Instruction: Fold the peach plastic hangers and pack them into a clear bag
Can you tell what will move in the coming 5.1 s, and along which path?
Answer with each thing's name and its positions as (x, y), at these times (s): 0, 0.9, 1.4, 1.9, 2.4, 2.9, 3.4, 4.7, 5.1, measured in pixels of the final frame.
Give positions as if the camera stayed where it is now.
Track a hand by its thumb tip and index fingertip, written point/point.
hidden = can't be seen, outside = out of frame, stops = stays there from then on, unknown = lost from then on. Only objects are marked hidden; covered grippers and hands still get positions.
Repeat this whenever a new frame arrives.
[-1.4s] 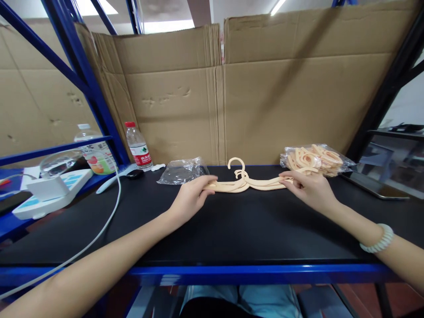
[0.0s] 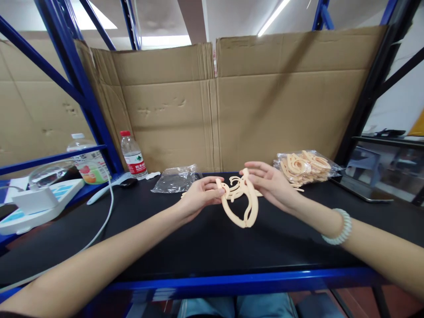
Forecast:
peach folding plastic hanger: (240, 205) (235, 224) (226, 232) stops
peach folding plastic hanger: (238, 187) (238, 187) (238, 187) (238, 187) (243, 197) (240, 192) (238, 187) (239, 192) (239, 195)
left hand: (229, 192)/(225, 182) (231, 201)/(230, 197) (227, 211)/(226, 203) (205, 199)/(206, 199) (210, 200)/(210, 200) (202, 196)/(206, 196) (204, 207)/(212, 200) (202, 192)/(204, 190) (198, 190)/(201, 188)
right hand: (249, 178)/(247, 166) (233, 210)/(226, 214) (236, 215)/(240, 223) (273, 189)/(269, 189) (272, 195)/(272, 194) (271, 189)/(271, 190) (269, 188)/(264, 187) (270, 185)/(260, 187) (271, 190)/(262, 180)

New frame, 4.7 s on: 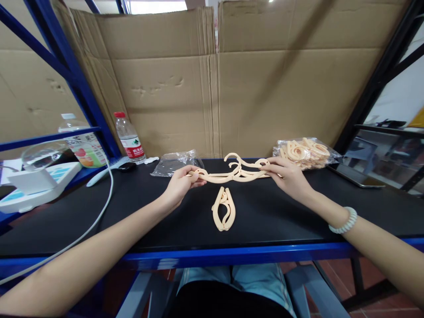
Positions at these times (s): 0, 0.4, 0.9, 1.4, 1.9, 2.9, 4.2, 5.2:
peach folding plastic hanger: (238, 174) (238, 177) (236, 174) (236, 188) (239, 195) (249, 205) stops
left hand: (201, 175)/(203, 173) (197, 172)/(200, 171) (201, 169)/(203, 170) (229, 170)/(225, 169) (232, 176)/(228, 177) (229, 192)/(229, 182) (209, 181)/(208, 178) (210, 184)/(208, 178)
right hand: (269, 169)/(259, 171) (269, 174)/(261, 164) (265, 168)/(261, 166) (238, 174)/(234, 176) (233, 184)/(231, 184) (240, 186)/(237, 174) (271, 173)/(267, 170) (262, 178)/(262, 179)

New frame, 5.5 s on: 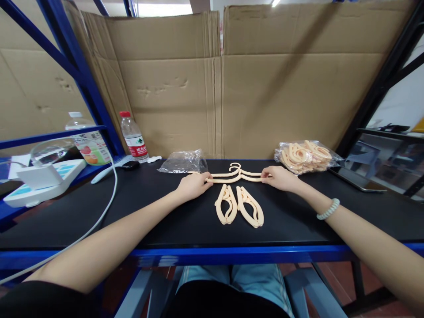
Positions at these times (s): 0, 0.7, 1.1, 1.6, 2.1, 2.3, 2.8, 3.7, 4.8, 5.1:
peach folding plastic hanger: (240, 177) (239, 170) (238, 171) (239, 173) (239, 162) (238, 167) (237, 158) (238, 190) (239, 178) (239, 184)
left hand: (211, 183)/(211, 181) (214, 177)/(214, 173) (216, 180)/(216, 175) (212, 179)/(214, 173) (211, 174)/(211, 169) (211, 174)/(211, 168) (213, 170)/(213, 164) (229, 177)/(228, 172) (235, 181)/(237, 168) (238, 183)/(241, 174)
right hand: (264, 180)/(263, 181) (264, 175)/(263, 176) (262, 175)/(261, 175) (261, 170)/(259, 170) (262, 170)/(259, 172) (262, 171)/(258, 168) (266, 158)/(263, 150) (245, 173)/(238, 176) (245, 176)/(242, 160) (242, 183)/(236, 165)

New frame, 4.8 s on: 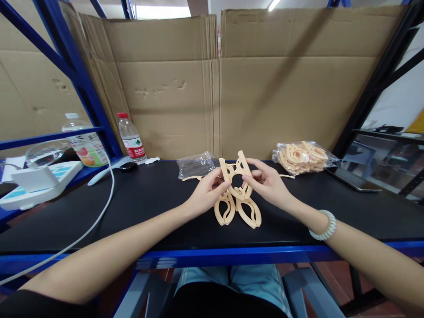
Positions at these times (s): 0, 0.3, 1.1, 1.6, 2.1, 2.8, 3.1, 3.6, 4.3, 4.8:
peach folding plastic hanger: (225, 209) (225, 209) (225, 209) (225, 209) (225, 209) (225, 198) (224, 197) (222, 195) (221, 201) (221, 201)
peach folding plastic hanger: (249, 211) (249, 211) (249, 211) (249, 211) (249, 211) (248, 206) (246, 203) stops
peach folding plastic hanger: (237, 179) (236, 185) (243, 197) (243, 197) (269, 197) (268, 204) (266, 201) stops
left hand: (232, 182)/(235, 169) (236, 184)/(238, 175) (242, 195)/(243, 188) (242, 192)/(243, 183) (227, 180)/(228, 175) (242, 242)/(261, 216) unknown
right hand: (243, 177)/(240, 161) (239, 184)/(234, 166) (242, 175)/(238, 169) (242, 176)/(237, 170) (256, 179)/(255, 178) (259, 185)/(255, 187) (258, 184)/(256, 186) (258, 183)/(255, 185) (272, 172)/(267, 171) (264, 177)/(263, 178)

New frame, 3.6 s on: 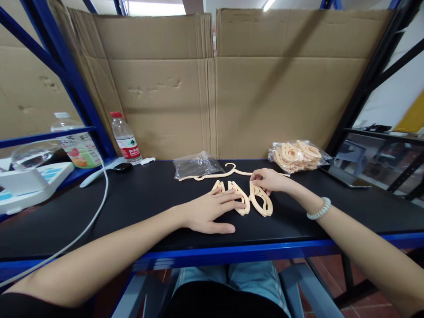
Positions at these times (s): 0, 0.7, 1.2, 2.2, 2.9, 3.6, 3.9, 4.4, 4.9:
peach folding plastic hanger: (234, 170) (234, 171) (234, 172) (234, 167) (232, 156) (232, 171) (233, 183) (234, 185) (232, 188)
left hand: (234, 232)/(249, 207) (205, 182)/(208, 175) (205, 181)/(206, 175) (208, 167)/(208, 169) (206, 169)/(206, 165) (203, 165)/(202, 160) (211, 167)/(209, 162) (221, 174)/(217, 169) (220, 172)/(216, 163)
right hand: (254, 182)/(252, 184) (268, 171)/(263, 170) (260, 176)/(259, 177) (265, 159)/(260, 162) (264, 153)/(261, 153) (262, 158)/(262, 155) (256, 160)/(257, 156) (241, 176)/(239, 173) (237, 182)/(229, 178)

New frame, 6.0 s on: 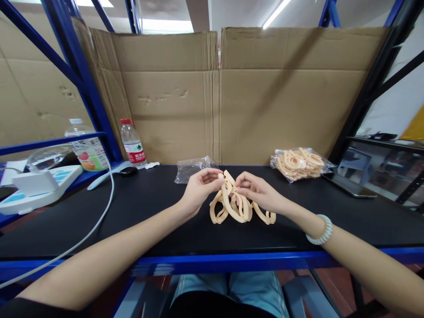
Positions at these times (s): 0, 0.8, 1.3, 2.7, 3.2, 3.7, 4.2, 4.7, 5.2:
peach folding plastic hanger: (218, 209) (218, 209) (218, 209) (230, 179) stops
peach folding plastic hanger: (243, 208) (243, 208) (243, 208) (243, 178) stops
peach folding plastic hanger: (264, 211) (264, 211) (264, 211) (260, 178) (260, 177) (261, 178) (261, 178) hidden hidden
peach folding plastic hanger: (233, 198) (214, 196) (200, 203) (216, 178) stops
empty clear plastic bag: (196, 169) (196, 169) (196, 169) (196, 169) (196, 169) (198, 168) (213, 150) (224, 207) (228, 214)
left hand: (226, 182)/(223, 175) (215, 172)/(214, 172) (210, 186)/(210, 188) (239, 194)/(236, 179) (231, 188)/(239, 186) (191, 178)/(201, 169) (195, 146)/(188, 138) (212, 175)/(209, 177) (215, 181)/(212, 182)
right hand: (238, 190)/(239, 188) (243, 183)/(243, 183) (249, 173)/(249, 176) (239, 195)/(234, 179) (246, 175)/(240, 165) (258, 160)/(251, 164) (253, 161)/(255, 142) (247, 183)/(244, 177) (245, 184)/(246, 186)

